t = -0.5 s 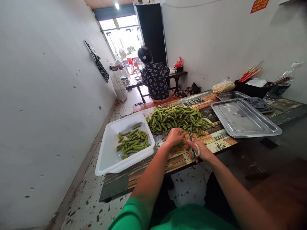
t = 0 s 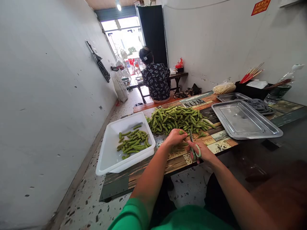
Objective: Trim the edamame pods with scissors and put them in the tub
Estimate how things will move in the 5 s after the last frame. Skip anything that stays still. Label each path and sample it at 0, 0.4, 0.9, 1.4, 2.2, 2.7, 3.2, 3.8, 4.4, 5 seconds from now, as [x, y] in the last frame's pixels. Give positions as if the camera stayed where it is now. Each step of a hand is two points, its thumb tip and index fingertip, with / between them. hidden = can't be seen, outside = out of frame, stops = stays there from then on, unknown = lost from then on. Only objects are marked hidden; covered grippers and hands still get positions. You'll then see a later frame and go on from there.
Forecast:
handful of edamame pods: [183, 133] [181, 132] [181, 132] [177, 129] hidden hidden hidden hidden hidden hidden
left hand: [188, 134]/[188, 137] [187, 135]/[185, 138] [188, 135]/[185, 139] [185, 128]/[183, 131] unknown

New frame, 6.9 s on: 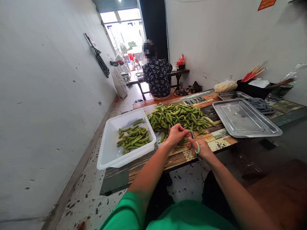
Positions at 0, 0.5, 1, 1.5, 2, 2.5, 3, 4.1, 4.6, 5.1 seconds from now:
handful of edamame pods: [185, 131] [184, 133] [180, 128] [183, 130] [180, 128] [181, 129] hidden hidden [186, 129] [176, 125]
left hand: [192, 130]/[183, 131] [186, 133]/[184, 134] [184, 130]/[184, 129] [188, 132]/[187, 133] [187, 126]/[182, 128] [191, 129]/[185, 131] [177, 129]/[177, 126] [188, 133]/[189, 131] [187, 130]/[188, 128] [182, 123]/[180, 124]

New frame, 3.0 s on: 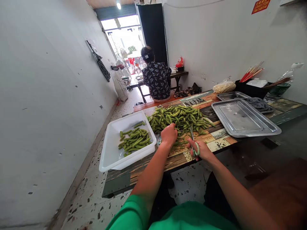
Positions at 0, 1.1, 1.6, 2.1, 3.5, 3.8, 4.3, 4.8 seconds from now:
handful of edamame pods: hidden hidden [185, 130] [176, 127] [174, 126] [176, 127] [180, 130] [181, 132]
left hand: [176, 130]/[177, 128] [187, 133]/[189, 132] [186, 131]/[187, 129] [181, 124]/[179, 125] [176, 126]/[176, 126] [175, 139]/[175, 138] [185, 131]/[184, 132] [187, 133]/[186, 134]

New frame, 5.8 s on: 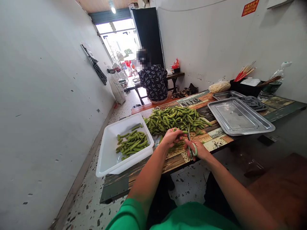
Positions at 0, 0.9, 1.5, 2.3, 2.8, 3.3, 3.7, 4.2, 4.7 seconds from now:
handful of edamame pods: hidden hidden hidden hidden hidden hidden hidden [172, 140] [179, 129]
left hand: [184, 132]/[179, 133] [177, 138]/[176, 136] [183, 133]/[182, 136] [183, 132]/[180, 134] [186, 131]/[181, 133] [181, 130]/[178, 131] [134, 124]/[126, 119] [172, 145]/[174, 141] [179, 128]/[178, 127]

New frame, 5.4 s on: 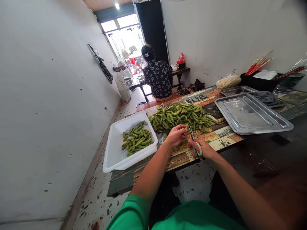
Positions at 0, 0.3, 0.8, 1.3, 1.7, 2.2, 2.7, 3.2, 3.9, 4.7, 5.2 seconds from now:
handful of edamame pods: [185, 129] [186, 130] [185, 131] [185, 132] [185, 132] [186, 131] [184, 132] [184, 133] [181, 134] [186, 132] [187, 133]
left hand: [189, 130]/[186, 127] [190, 128]/[185, 132] [187, 126]/[188, 130] [187, 130]/[185, 135] [185, 128]/[185, 131] [185, 130]/[183, 133] [187, 134]/[183, 136] [186, 129]/[183, 129] [182, 129]/[179, 129] [189, 129]/[186, 131] [191, 130]/[186, 133]

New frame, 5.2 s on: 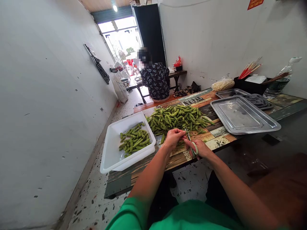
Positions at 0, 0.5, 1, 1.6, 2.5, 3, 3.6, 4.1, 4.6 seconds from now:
handful of edamame pods: [184, 134] [182, 133] [182, 132] [181, 134] [146, 117] hidden hidden hidden hidden
left hand: [188, 131]/[183, 133] [184, 128]/[182, 129] [185, 132]/[183, 129] [183, 135]/[182, 133] [148, 116]/[146, 115] [167, 137]/[169, 137] [167, 136]/[169, 135] [182, 130]/[181, 130] [184, 134]/[184, 134]

